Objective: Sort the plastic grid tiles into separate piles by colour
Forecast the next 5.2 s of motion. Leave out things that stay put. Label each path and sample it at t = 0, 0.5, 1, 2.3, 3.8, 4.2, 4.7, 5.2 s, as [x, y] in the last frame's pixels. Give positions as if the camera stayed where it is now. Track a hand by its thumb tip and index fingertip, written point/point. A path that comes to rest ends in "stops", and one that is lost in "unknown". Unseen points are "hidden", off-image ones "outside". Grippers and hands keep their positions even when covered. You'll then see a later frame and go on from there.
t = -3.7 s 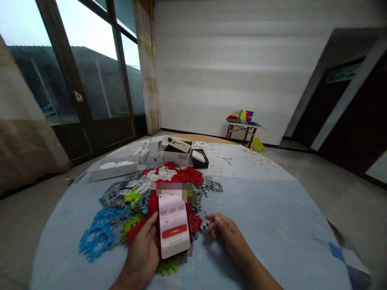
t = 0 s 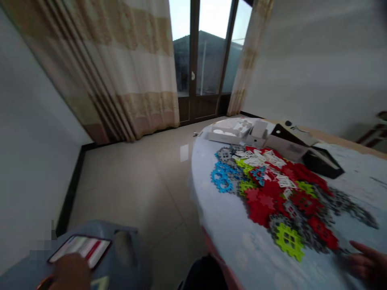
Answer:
pile of coloured plastic grid tiles: [278, 193] [278, 193] [278, 193] [278, 193] [278, 183] [305, 194] [331, 209] [347, 218]
long white box tray: [224, 135] [224, 135] [224, 135] [223, 128] [228, 128] stops

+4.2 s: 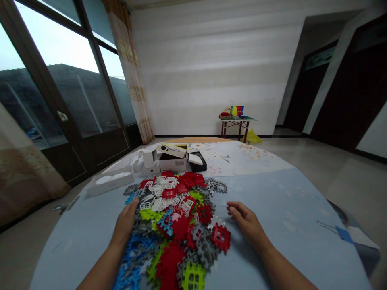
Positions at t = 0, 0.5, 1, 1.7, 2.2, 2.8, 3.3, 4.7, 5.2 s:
pile of coloured plastic grid tiles: [174, 224] [192, 221] [201, 220] [195, 213] [194, 212] [199, 213] hidden [200, 205] [200, 205]
small white box: [151, 163] [151, 163] [151, 163] [151, 163] [151, 163] [151, 163] [151, 163] [151, 163] [160, 161]
left hand: [136, 201]/[141, 200] [157, 198]/[156, 195] [186, 196]/[184, 189] [147, 179]/[145, 177] [165, 188]/[165, 183] [176, 188]/[180, 187] unknown
right hand: [230, 208]/[226, 205] [234, 206]/[228, 203] [234, 206]/[229, 204] [239, 202]/[235, 201] [238, 202]/[234, 202] [248, 196]/[243, 197] stops

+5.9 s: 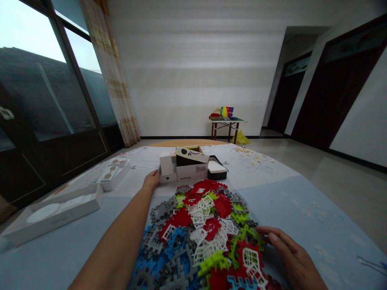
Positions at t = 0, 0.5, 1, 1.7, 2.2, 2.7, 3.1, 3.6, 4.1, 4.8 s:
pile of coloured plastic grid tiles: [203, 236] [203, 236] [203, 236] [203, 236] [203, 236] [203, 236] [203, 236] [206, 261] [202, 260] [191, 248]
long white box tray: [56, 214] [47, 217] [54, 215] [130, 186] [134, 181] [136, 184] [140, 186] stops
small white insert tray: [114, 173] [114, 173] [116, 171] [157, 164] stops
left hand: [162, 171]/[159, 171] [118, 184]/[112, 179] [118, 185]/[113, 180] [157, 187]/[166, 179] [150, 193]/[149, 184] [167, 180]/[162, 175] [147, 203]/[145, 193] outside/[184, 253] outside outside
right hand: [269, 235]/[259, 232] [270, 237]/[262, 233] [270, 239]/[262, 235] [268, 238]/[260, 234] [267, 237]/[260, 233] [267, 237]/[259, 234] [268, 232]/[259, 228] [245, 245]/[242, 221] unknown

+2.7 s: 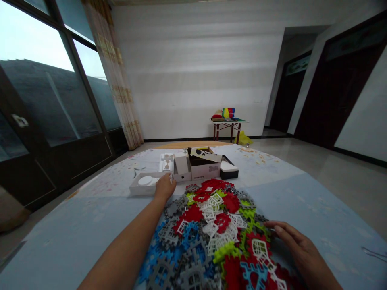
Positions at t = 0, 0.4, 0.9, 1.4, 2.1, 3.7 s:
pile of coloured plastic grid tiles: [209, 234] [209, 234] [218, 253] [214, 251] [204, 240] [198, 245]
left hand: [176, 179]/[171, 175] [162, 200]/[158, 191] [206, 283]/[201, 241] outside outside/[221, 277] [140, 225]/[148, 223]
right hand: [274, 228]/[267, 227] [276, 224]/[266, 222] [255, 237]/[251, 215] outside [246, 289]/[230, 237] [249, 261]/[242, 242]

